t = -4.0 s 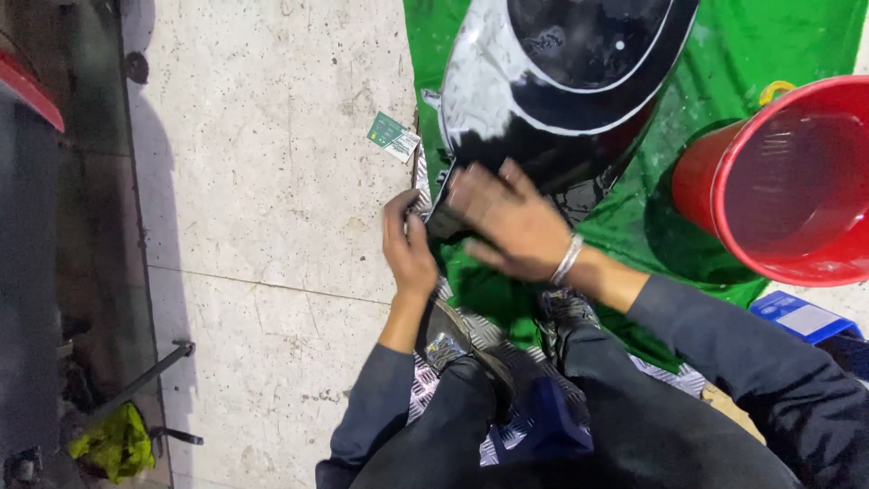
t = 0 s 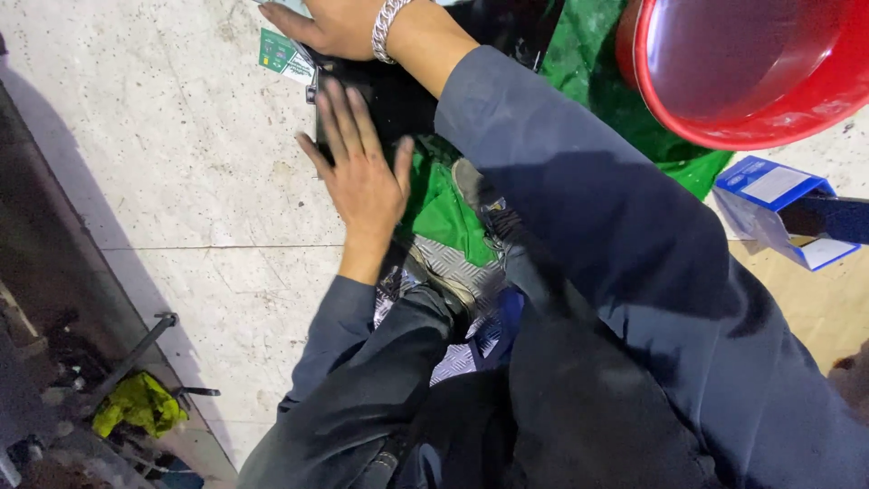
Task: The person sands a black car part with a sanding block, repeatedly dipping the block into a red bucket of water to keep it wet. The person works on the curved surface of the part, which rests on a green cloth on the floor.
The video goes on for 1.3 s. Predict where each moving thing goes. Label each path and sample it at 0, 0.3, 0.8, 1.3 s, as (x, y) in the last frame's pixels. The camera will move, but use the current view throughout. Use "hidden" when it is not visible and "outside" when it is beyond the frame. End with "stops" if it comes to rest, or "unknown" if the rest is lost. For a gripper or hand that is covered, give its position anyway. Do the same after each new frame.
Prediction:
dark sanding block: (348, 111) (361, 124) (346, 109) (353, 116)

